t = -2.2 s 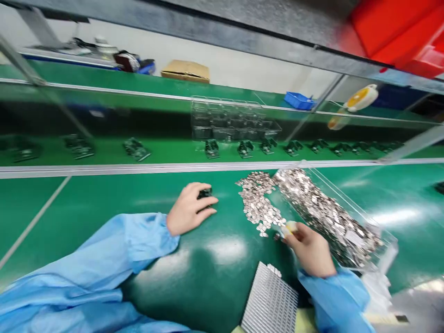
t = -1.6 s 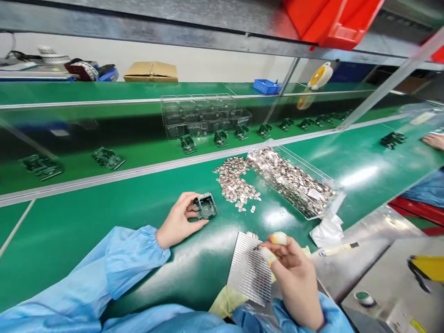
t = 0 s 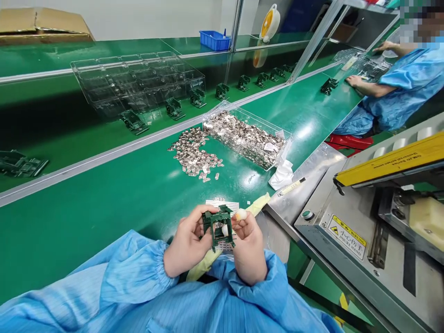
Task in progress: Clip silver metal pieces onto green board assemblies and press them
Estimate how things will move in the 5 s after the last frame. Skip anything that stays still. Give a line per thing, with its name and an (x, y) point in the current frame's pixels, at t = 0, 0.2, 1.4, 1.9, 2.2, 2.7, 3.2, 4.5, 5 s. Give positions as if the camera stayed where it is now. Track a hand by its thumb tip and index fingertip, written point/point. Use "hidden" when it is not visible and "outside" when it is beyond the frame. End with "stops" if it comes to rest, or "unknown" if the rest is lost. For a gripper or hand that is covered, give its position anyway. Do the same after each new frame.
green board assembly: (219, 228) (230, 238) (239, 203) (240, 207) (243, 210) (245, 214) (343, 299) hidden hidden
green board assembly: hidden outside outside outside outside outside outside (313, 247) (203, 180)
left hand: (218, 230)/(219, 214) (228, 241)/(230, 225) (239, 208)/(237, 193) (238, 210)/(238, 196) (238, 214)/(240, 199) (237, 218)/(241, 204) (306, 272)/(330, 245) (317, 264)/(326, 243) (290, 194)/(295, 186)
right hand: (221, 226)/(232, 219) (232, 235)/(242, 229) (246, 248)/(241, 247) (258, 226)/(254, 221) (245, 217)/(243, 212) (242, 214)/(253, 197) outside/(357, 268) unknown

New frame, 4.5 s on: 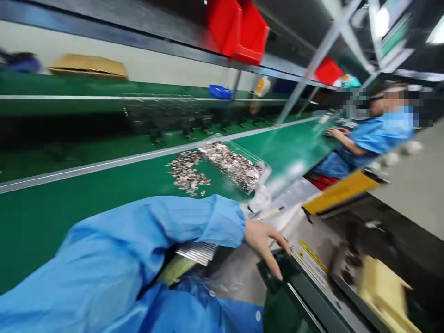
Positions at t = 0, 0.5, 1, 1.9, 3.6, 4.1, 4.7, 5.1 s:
green board assembly: (279, 270) (187, 194) (128, 145) (146, 141) stops
green board assembly: (64, 155) (64, 155) (64, 155) (64, 155) hidden (161, 171) (207, 231) (205, 232)
left hand: (277, 284)/(288, 264) (255, 210)/(260, 205) (134, 145)/(122, 137) (88, 175)/(36, 148) unknown

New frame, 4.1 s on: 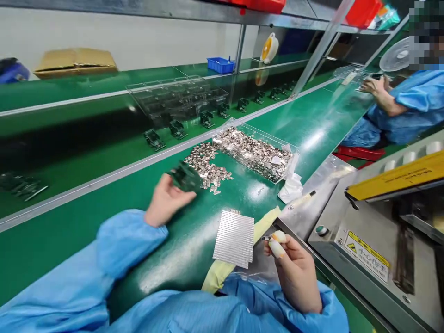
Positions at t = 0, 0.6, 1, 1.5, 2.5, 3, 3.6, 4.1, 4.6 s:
green board assembly: (185, 178) (248, 238) (246, 241) (244, 249) (254, 217) (253, 216) (251, 217) (253, 218) (255, 223)
left hand: (191, 193)/(180, 175) (248, 254)/(248, 226) (244, 244)/(244, 230) (243, 253)/(243, 236) (249, 222)/(252, 207) (247, 221)/(250, 207) (248, 221)/(248, 206) (247, 222)/(250, 207) (247, 226)/(252, 211)
right hand: (271, 241)/(268, 238) (255, 250)/(253, 247) (250, 249)/(250, 239) (243, 251)/(252, 251) (246, 260)/(246, 274) (257, 262)/(258, 262) (269, 231)/(266, 225) (253, 224)/(264, 221) (257, 222)/(273, 215)

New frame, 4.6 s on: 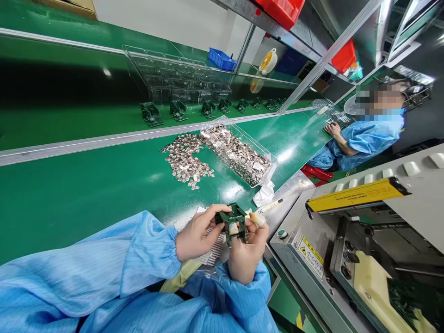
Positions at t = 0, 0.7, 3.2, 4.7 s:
green board assembly: (406, 305) (406, 305) (98, 114) (127, 113)
green board assembly: (232, 224) (279, 280) hidden hidden
green board assembly: hidden hidden outside (196, 215)
left hand: (223, 225)/(231, 212) (282, 283)/(290, 256) (111, 118)/(86, 102) (201, 232)/(196, 207)
right hand: (233, 223)/(248, 218) (288, 314)/(309, 271) (255, 216)/(253, 208) (215, 223)/(222, 214)

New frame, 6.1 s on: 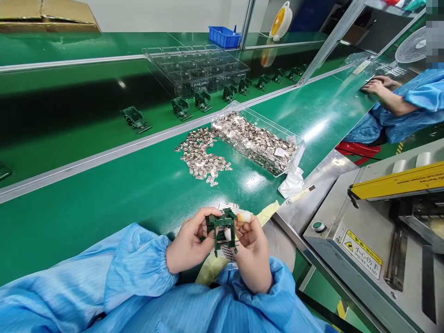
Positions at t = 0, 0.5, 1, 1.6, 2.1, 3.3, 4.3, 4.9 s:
green board assembly: (222, 230) (222, 233) (223, 235) (223, 238) (243, 213) (251, 218) (255, 226) (296, 250)
left hand: (222, 234)/(222, 217) (223, 232)/(223, 219) (225, 238)/(226, 220) (228, 243)/(226, 223) (242, 217)/(237, 200) (249, 223)/(248, 207) (247, 227)/(249, 213) (282, 247)/(290, 230)
right hand: (223, 232)/(233, 221) (224, 234)/(234, 223) (224, 233)/(235, 224) (223, 238)/(237, 227) (256, 251)/(247, 255) (271, 245)/(264, 241) (252, 224)/(259, 207) (287, 260)/(304, 237)

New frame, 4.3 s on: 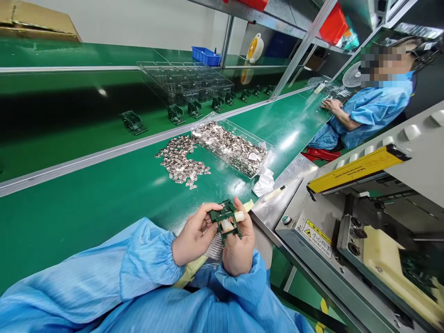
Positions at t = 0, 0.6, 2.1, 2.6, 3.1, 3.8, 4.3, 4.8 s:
green board assembly: (422, 273) (422, 273) (282, 245) (287, 238) (79, 129) (106, 127) stops
green board assembly: (226, 220) (257, 236) outside hidden hidden hidden hidden hidden
green board assembly: outside outside outside outside outside outside (25, 142) (209, 215)
small silver metal clip: hidden hidden hidden hidden hidden (206, 169) (212, 191) (224, 232)
left hand: (220, 223)/(222, 210) (249, 236)/(255, 220) (292, 270)/(294, 240) (294, 255)/(296, 236) (101, 131)/(73, 122) (21, 176)/outside (91, 166)/(61, 153) (214, 228)/(213, 205)
right hand: (224, 219)/(233, 204) (253, 247)/(267, 226) unknown

